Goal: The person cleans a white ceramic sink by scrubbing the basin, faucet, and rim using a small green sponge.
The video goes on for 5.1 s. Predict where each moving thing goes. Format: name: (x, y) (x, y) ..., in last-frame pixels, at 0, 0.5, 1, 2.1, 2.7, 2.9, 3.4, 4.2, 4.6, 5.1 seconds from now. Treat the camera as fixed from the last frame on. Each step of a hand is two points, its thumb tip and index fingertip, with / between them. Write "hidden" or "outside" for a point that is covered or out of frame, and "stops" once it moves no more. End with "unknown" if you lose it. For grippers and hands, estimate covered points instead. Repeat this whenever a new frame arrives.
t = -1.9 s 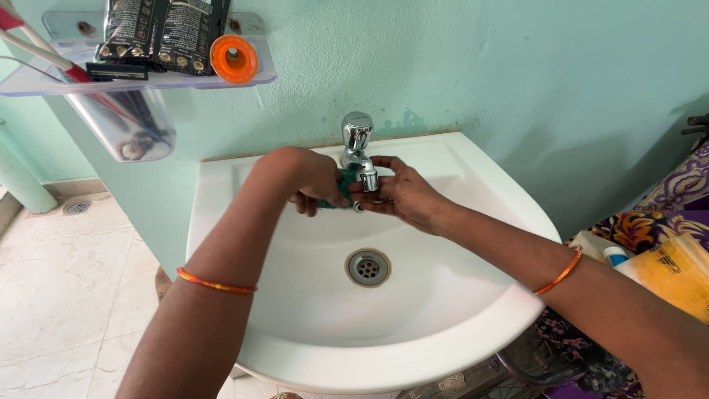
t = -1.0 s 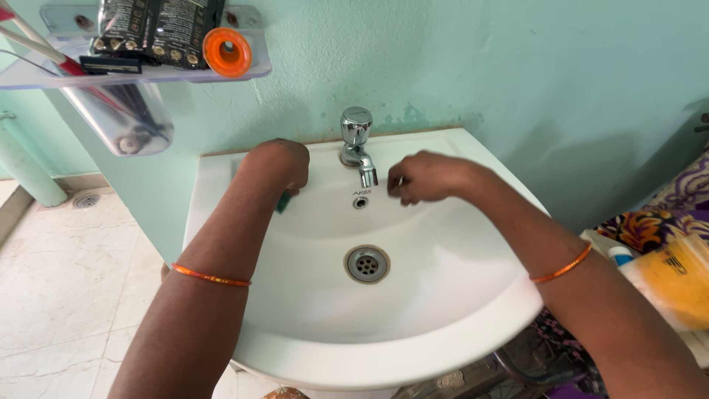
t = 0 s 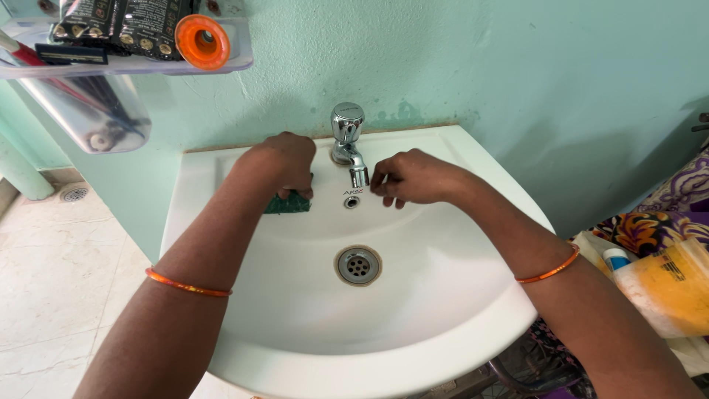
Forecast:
green scrub sponge: (288, 201) (281, 232) (321, 228) (315, 226) (398, 191) (390, 177) (420, 140) (525, 252) (412, 366) (186, 301)
left hand: (303, 199)/(291, 185) (302, 227)/(284, 222) (329, 219)/(316, 224) (318, 204)/(308, 215) (322, 206)/(313, 212) (323, 207)/(313, 213) (325, 211)/(313, 215) (335, 199)/(325, 201) (305, 195)/(303, 201) (256, 188)/(265, 185)
right hand: (379, 189)/(380, 191) (365, 244)/(357, 243) (345, 257)/(307, 230) (350, 256)/(303, 242) (423, 189)/(411, 187) (407, 179)/(398, 170) (387, 169)/(409, 144) (520, 270)/(521, 251) (396, 371)/(404, 350) (178, 311)/(180, 286)

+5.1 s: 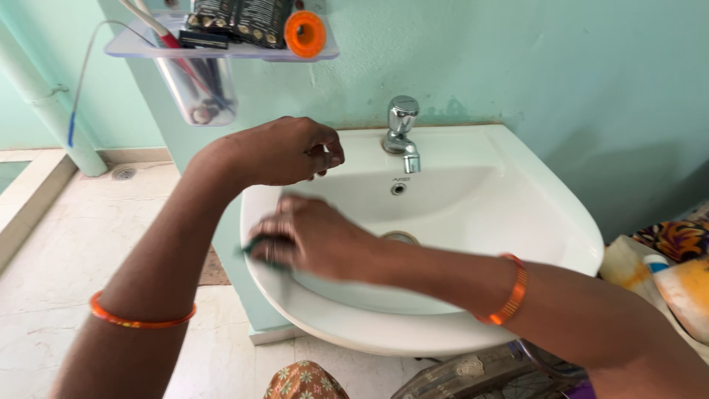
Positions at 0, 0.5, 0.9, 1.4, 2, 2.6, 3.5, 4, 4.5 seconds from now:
green scrub sponge: (264, 250) (329, 190) (366, 155) (326, 194) (439, 192) (323, 213) hidden hidden hidden
left hand: (329, 160)/(332, 159) (349, 139)/(355, 137) (350, 136)/(354, 131) (348, 146)/(348, 143) (357, 155)/(350, 157) (358, 159)/(353, 158) (441, 282)/(461, 230) (471, 292)/(504, 216) (478, 296)/(521, 210)
right hand: (260, 257)/(257, 239) (285, 171)/(284, 152) (353, 181)/(356, 158) (323, 221)/(320, 217) (450, 197)/(448, 191) (337, 223)/(324, 213) (365, 271)/(344, 242) (353, 251)/(341, 237) (346, 238)/(340, 233)

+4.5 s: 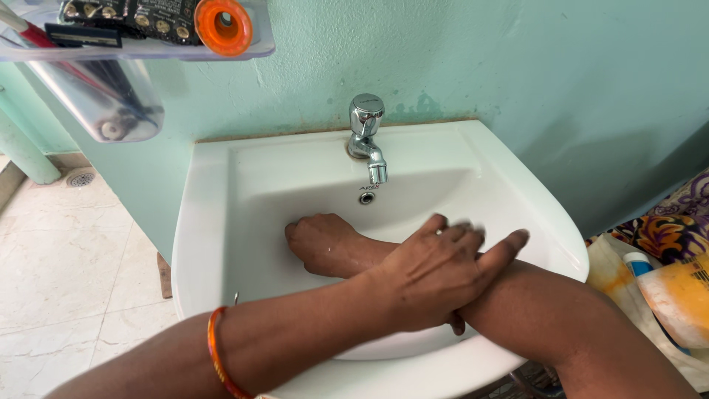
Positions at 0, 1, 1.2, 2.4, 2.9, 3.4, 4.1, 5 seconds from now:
green scrub sponge: hidden (330, 250) (384, 227) (439, 159) (397, 193) (360, 223) (421, 125) (441, 135)
left hand: (462, 328)/(512, 228) (416, 195)/(421, 147) (391, 178)/(386, 147) (389, 148)/(381, 108) (379, 117)/(382, 101) (392, 112)/(363, 102) (376, 126)/(377, 105) (362, 143)/(384, 109)
right hand: (315, 251)/(308, 245) (346, 252)/(329, 248) (404, 241)/(388, 243) (449, 172)/(446, 165) (412, 156)/(413, 156) (356, 207)/(357, 211) (435, 126)/(419, 118) (457, 152)/(441, 133)

